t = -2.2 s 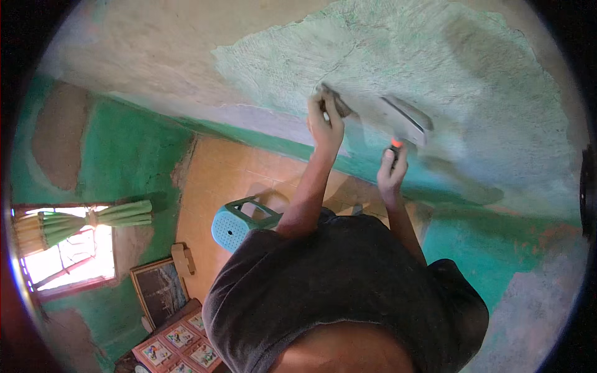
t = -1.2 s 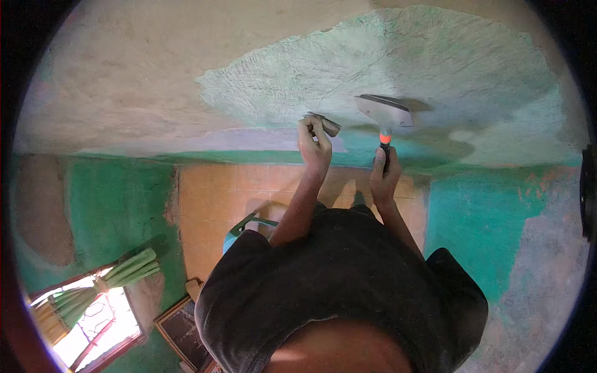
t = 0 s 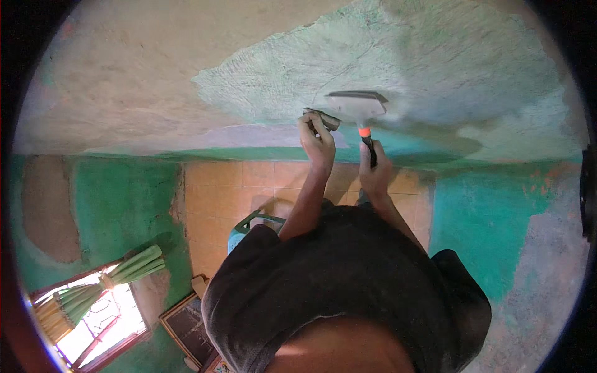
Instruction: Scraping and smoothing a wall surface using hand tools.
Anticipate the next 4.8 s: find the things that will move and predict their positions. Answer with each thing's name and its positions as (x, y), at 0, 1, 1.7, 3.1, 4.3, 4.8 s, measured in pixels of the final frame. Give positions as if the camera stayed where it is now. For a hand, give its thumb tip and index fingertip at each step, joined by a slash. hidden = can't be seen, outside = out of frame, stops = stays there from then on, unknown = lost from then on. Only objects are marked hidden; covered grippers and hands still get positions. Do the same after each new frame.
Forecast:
wide scraper with orange and black handle: (365, 132) (368, 136) (343, 108) (347, 134) (327, 146) (358, 153)
small metal scraper blade: (325, 119) (324, 119) (325, 116) (261, 117) stops
left hand: (316, 117)/(317, 117) (317, 117)/(317, 117) (319, 114)/(318, 113) (251, 114)/(252, 114) (258, 118)/(258, 118) (259, 118)/(259, 117)
right hand: (364, 146)/(367, 149) (363, 151)/(365, 152) (348, 127)/(353, 127) (344, 148)/(348, 148) (332, 157)/(339, 153) (357, 164)/(363, 160)

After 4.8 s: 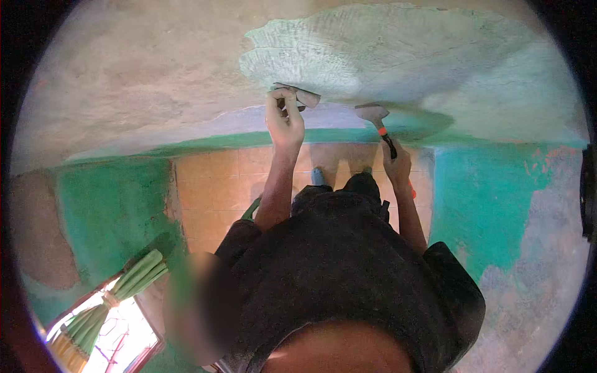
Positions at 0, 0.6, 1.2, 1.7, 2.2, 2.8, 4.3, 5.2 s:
wide scraper with orange and black handle: (383, 132) (388, 126) (469, 112) (491, 114) (476, 107) (469, 103) (465, 107) (486, 112)
small metal scraper blade: (299, 95) (276, 102) (348, 112) (307, 107) (291, 108) (285, 109) (352, 84) (358, 111)
left hand: (292, 96)/(292, 95) (268, 102)/(267, 100) (338, 110)/(338, 109) (302, 110)/(299, 107) (284, 110)/(282, 108) (280, 108)/(281, 106) (352, 89)/(350, 86) (360, 110)/(359, 107)
right hand: (384, 144)/(388, 140) (391, 136)/(394, 134) (463, 124)/(459, 122) (478, 115)/(476, 113) (461, 105)/(460, 106) (454, 98)/(453, 105) (453, 106)/(448, 106) (487, 115)/(473, 112)

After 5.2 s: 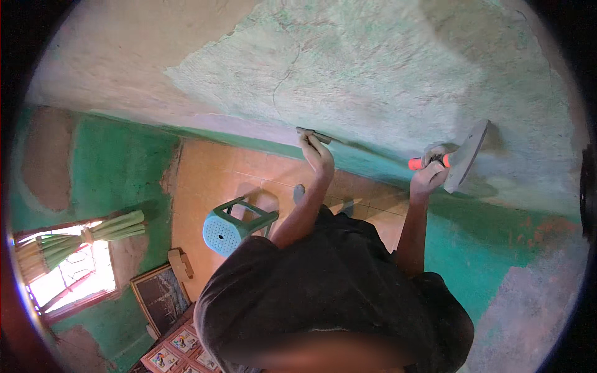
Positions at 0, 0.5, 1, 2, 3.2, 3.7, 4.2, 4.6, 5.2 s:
wide scraper with orange and black handle: (448, 160) (441, 154) (438, 147) (442, 159) (484, 173) (476, 173) (477, 169) (473, 164) (479, 166)
small metal scraper blade: (314, 135) (334, 126) (352, 110) (327, 74) (409, 112) (400, 92) (422, 6) (518, 67) hidden
left hand: (315, 134)/(317, 131) (334, 129)/(336, 127) (348, 119)/(351, 113) (338, 92)/(344, 89) (408, 122)/(416, 120) (399, 105)/(406, 105) (435, 61)/(456, 53) (486, 85)/(515, 83) unknown
right hand: (445, 162)/(434, 158) (426, 153)/(431, 146) (425, 148)/(429, 142) (426, 154)/(431, 148) (473, 173)/(475, 165) (462, 167)/(465, 166) (467, 167)/(461, 164) (464, 164)/(459, 163) (472, 170)/(463, 170)

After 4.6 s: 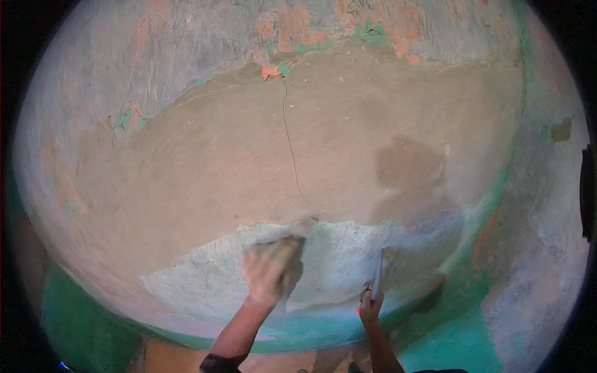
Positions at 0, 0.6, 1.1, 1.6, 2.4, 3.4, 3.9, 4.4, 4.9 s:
wide scraper with orange and black handle: (373, 287) (371, 286) (385, 292) (431, 286) (497, 298) (521, 299) hidden hidden hidden
small metal scraper blade: (298, 230) (206, 20) outside (452, 13) (544, 62) hidden hidden hidden hidden
left hand: (288, 255)/(293, 244) (177, 55)/(188, 36) outside (428, 9)/(425, 2) (548, 62)/(540, 56) unknown
right hand: (365, 292)/(363, 294) (366, 293)/(362, 298) (380, 298)/(376, 300) (427, 294)/(422, 296) (495, 302)/(487, 307) (519, 298)/(512, 300) unknown

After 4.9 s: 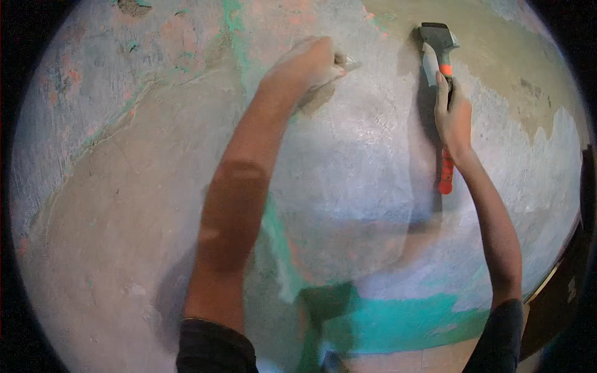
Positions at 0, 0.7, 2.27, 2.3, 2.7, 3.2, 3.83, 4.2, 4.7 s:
wide scraper with orange and black handle: (447, 79) (419, 53) (404, 61) (405, 59) (412, 61) (414, 60) (411, 63) (412, 62) (417, 75)
small metal scraper blade: (344, 65) (340, 89) (321, 46) (303, 33) (315, 36) (337, 53) (343, 50) (304, 26) (285, 28)
left hand: (334, 60)/(328, 52) (336, 89)/(333, 80) (321, 44)/(318, 37) (315, 40)/(313, 35) (310, 42)/(313, 37) (339, 63)/(337, 58) (336, 52)/(331, 48) (311, 33)/(308, 31) (292, 37)/(287, 36)
right hand: (438, 75)/(440, 82) (415, 53)/(419, 58) (394, 62)/(401, 64) (397, 61)/(404, 64) (402, 60)/(409, 66) (404, 61)/(413, 67) (403, 65)/(412, 72) (401, 64)/(411, 69) (411, 80)/(419, 74)

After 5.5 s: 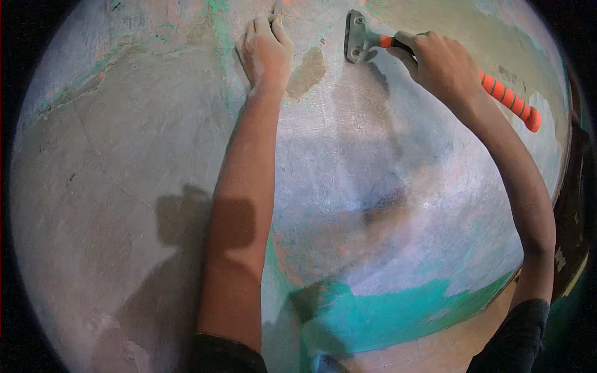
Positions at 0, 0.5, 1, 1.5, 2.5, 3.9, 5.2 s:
wide scraper with orange and black handle: (399, 45) (394, 44) (391, 47) (365, 30) (398, 60) (391, 64) (388, 63)
small metal scraper blade: (276, 13) (272, 14) (274, 17) (277, 15) (285, 6) (289, 1) outside
left hand: (280, 20)/(273, 22) (278, 21)/(271, 23) (277, 23)/(270, 25) (279, 23)/(272, 24) (292, 11)/(288, 0) outside outside
right hand: (397, 49)/(407, 47) (395, 51)/(404, 48) (390, 52)/(400, 49) (365, 38)/(374, 32) (392, 63)/(398, 59) (389, 68)/(395, 66) (386, 68)/(393, 67)

